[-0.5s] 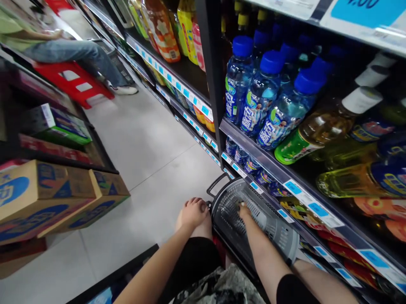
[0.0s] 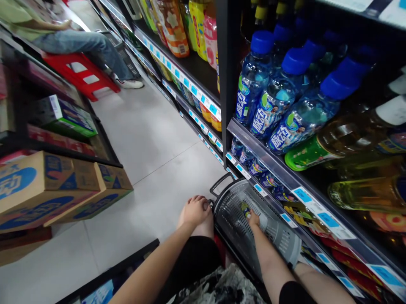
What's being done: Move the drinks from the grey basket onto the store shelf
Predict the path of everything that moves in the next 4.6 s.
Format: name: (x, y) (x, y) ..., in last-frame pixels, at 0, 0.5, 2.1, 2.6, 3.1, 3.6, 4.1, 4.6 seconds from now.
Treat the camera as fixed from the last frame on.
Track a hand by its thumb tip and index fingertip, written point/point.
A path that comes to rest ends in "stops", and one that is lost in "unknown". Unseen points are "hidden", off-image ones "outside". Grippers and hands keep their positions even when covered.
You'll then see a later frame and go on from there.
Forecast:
yellow drink bottle with blue label: (247, 212) (253, 248) (387, 204) (358, 172) (365, 178) stops
left hand: (209, 206)/(208, 204) (205, 208)/(204, 206) (198, 209)/(197, 205) stops
right hand: (248, 219)/(249, 215) (254, 253)/(258, 252) outside (393, 134)/outside (391, 133)/outside outside/(399, 121) outside outside

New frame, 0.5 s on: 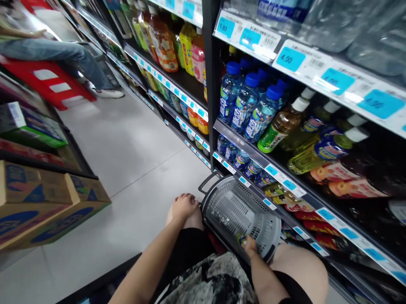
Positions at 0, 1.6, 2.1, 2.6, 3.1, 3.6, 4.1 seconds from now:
yellow drink bottle with blue label: (242, 241) (298, 151) (294, 144) stops
right hand: (244, 244)/(247, 242) (305, 135)/(315, 131) (307, 121)/(315, 110) (305, 120)/(314, 108) (313, 127)/(307, 113) (307, 117)/(319, 116) (315, 120)/(324, 113)

